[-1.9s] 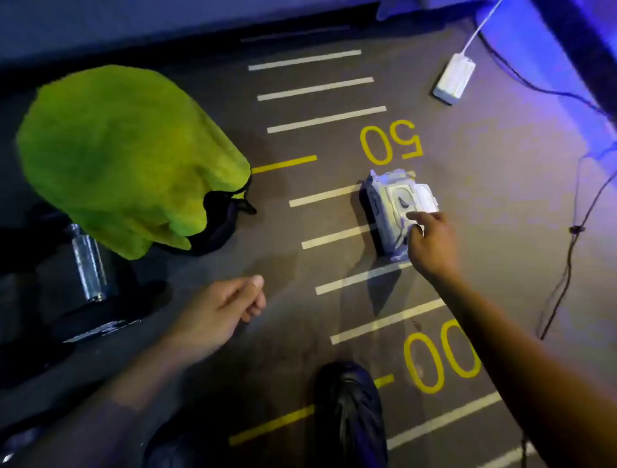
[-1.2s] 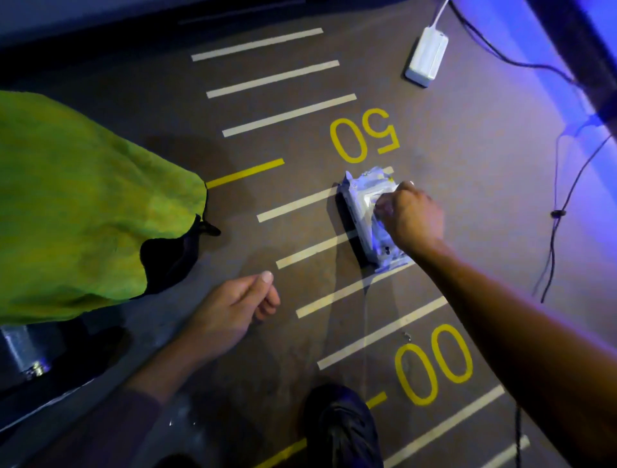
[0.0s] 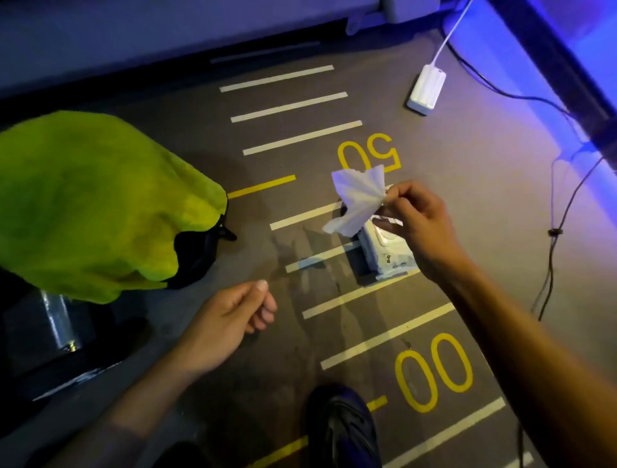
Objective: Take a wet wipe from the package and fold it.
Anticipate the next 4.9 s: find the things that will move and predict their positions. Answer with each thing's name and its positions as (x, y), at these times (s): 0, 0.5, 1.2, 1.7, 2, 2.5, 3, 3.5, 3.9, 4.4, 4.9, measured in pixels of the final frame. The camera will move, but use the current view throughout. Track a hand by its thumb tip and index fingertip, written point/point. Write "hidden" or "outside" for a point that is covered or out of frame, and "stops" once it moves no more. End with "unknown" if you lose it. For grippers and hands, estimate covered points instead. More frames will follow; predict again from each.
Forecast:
white wet wipe: (358, 198) (239, 344) outside outside outside outside outside (170, 454) (172, 464) outside (148, 467)
left hand: (264, 280)/(276, 307) (212, 337)/(225, 322) outside outside/(81, 467) outside outside (139, 456)/outside (148, 460)/(142, 463) (142, 458)/(138, 454) (120, 450)/(123, 443) outside/(115, 459)
right hand: (388, 203)/(386, 205) (269, 311)/(268, 316) (208, 399)/(174, 425) (170, 452)/(147, 452) (153, 439)/(111, 457) (164, 446)/(116, 453) (153, 460)/(134, 458) (179, 428)/(163, 421) (179, 416)/(183, 429) (164, 458)/(167, 458) (173, 441)/(149, 435)

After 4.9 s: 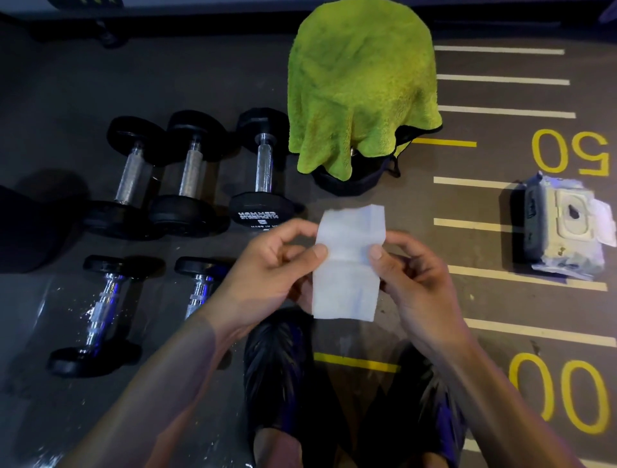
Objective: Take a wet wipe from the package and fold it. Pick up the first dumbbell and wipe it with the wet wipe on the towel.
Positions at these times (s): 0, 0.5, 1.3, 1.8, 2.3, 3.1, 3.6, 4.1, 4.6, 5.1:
white wet wipe: (348, 262) (336, 248) (323, 199) (327, 182) (423, 101) outside outside outside outside outside
black dumbbell with chrome handle and white lettering: (264, 167) (264, 167) (263, 173) (245, 163) outside outside outside outside outside outside
left hand: (319, 250)/(326, 246) (314, 249)/(327, 249) (274, 140)/(268, 149) (242, 123)/(248, 129) outside outside outside outside outside outside
right hand: (374, 253)/(363, 237) (359, 232)/(352, 214) (332, 193)/(323, 191) (338, 172)/(328, 175) (450, 102)/(426, 103) outside outside outside/(341, 8) outside (354, 12)/(333, 16)

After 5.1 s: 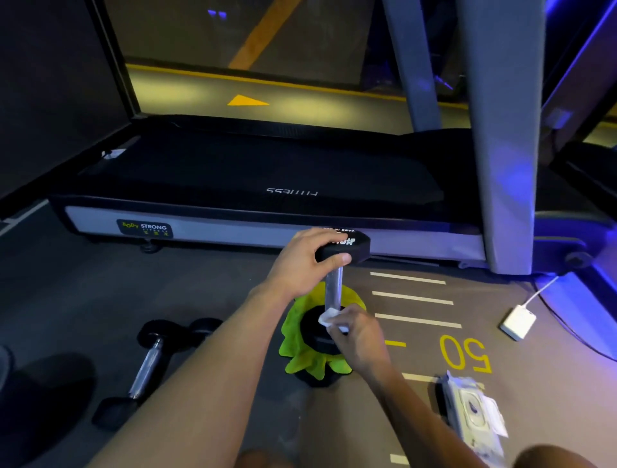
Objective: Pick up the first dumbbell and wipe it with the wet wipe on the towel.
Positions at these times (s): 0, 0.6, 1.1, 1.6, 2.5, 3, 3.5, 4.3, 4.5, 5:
white wet wipe: (332, 318) (326, 301) (332, 305) (340, 279) (325, 270) (339, 268) (324, 255) (321, 314) (321, 316) (321, 323)
black dumbbell with chrome handle and white lettering: (334, 289) (331, 286) (336, 271) (334, 285) (328, 278) (329, 280) (328, 278) (331, 280) (333, 285) (333, 289)
left hand: (348, 258)/(345, 238) (348, 254)/(345, 236) (343, 242)/(341, 228) (338, 244)/(337, 229) (334, 238)/(333, 225) (332, 232)/(331, 221) (330, 230)/(329, 220) (340, 245)/(336, 227) (346, 248)/(340, 230) (341, 254)/(340, 235)
right hand: (330, 325)/(320, 324) (330, 306)/(320, 303) (336, 314)/(327, 308) (342, 288)/(339, 289) (319, 278)/(319, 276) (341, 257)/(336, 257) (329, 257)/(321, 250) (333, 314)/(323, 311) (321, 313)/(317, 308) (331, 325)/(321, 324)

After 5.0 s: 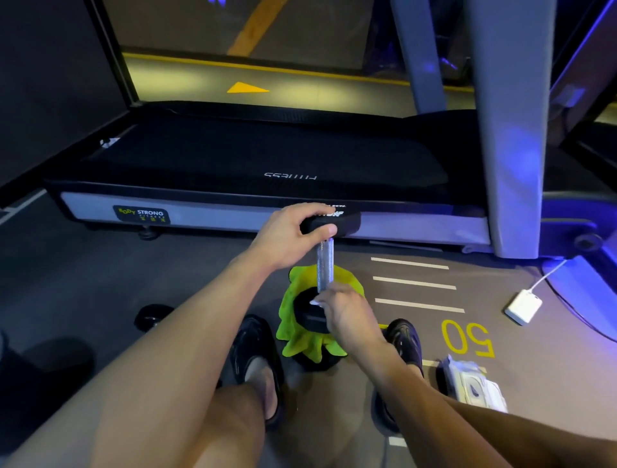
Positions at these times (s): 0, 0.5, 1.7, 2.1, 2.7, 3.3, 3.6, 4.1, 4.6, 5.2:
white wet wipe: (315, 303) (322, 306) hidden (327, 243) (324, 268) (322, 291) (330, 300) (315, 303) (347, 293) (325, 291)
right hand: (326, 305)/(315, 304) (328, 305)/(318, 309) (326, 248)/(321, 247) (325, 250)/(320, 251) (335, 246)/(331, 248) (331, 291)/(330, 287) (334, 317)/(329, 301) (331, 324)/(324, 319) (367, 289)/(362, 291) (330, 296)/(317, 293)

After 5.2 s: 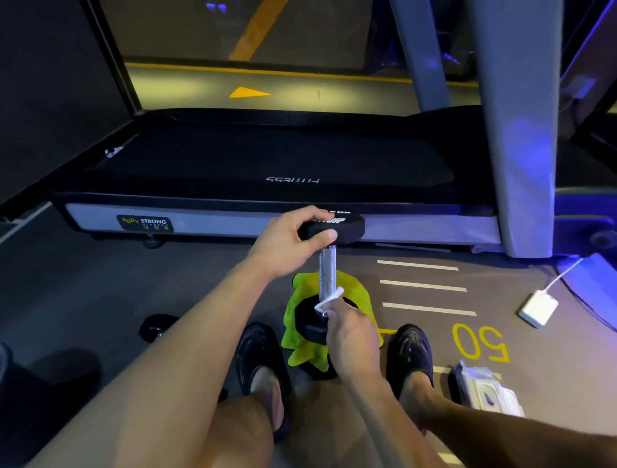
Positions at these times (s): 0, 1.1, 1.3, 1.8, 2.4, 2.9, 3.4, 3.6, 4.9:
white wet wipe: (329, 300) (340, 253) (331, 267) (349, 274) (360, 276) (358, 278) (356, 273) (356, 268) (350, 264)
right hand: (334, 306)/(321, 303) (344, 251)/(336, 260) (333, 276)/(322, 275) (346, 253)/(355, 269) (348, 252)/(369, 252) (350, 269)/(363, 268) (363, 255)/(355, 262) (363, 250)/(356, 259) (350, 241)/(344, 245)

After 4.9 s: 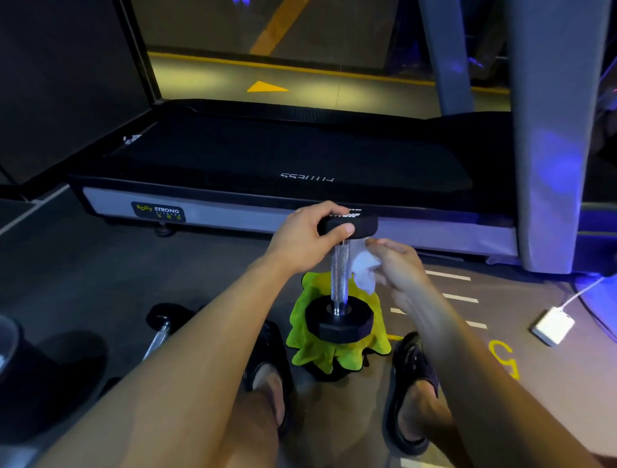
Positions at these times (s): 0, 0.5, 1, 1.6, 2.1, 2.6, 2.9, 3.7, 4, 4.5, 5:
white wet wipe: (364, 267) (328, 270) (333, 257) (337, 258) (336, 258) (328, 286) (338, 259) (340, 271) (330, 301) (341, 308) (314, 298)
right hand: (366, 244)/(359, 247) (341, 244)/(344, 245) (340, 235)/(330, 240) (338, 241)/(333, 261) (352, 229)/(330, 246) (347, 258)/(327, 284) (329, 261)/(333, 262) (324, 284)/(328, 273) (310, 273)/(321, 287) (342, 340)/(341, 324) (308, 331)/(314, 317)

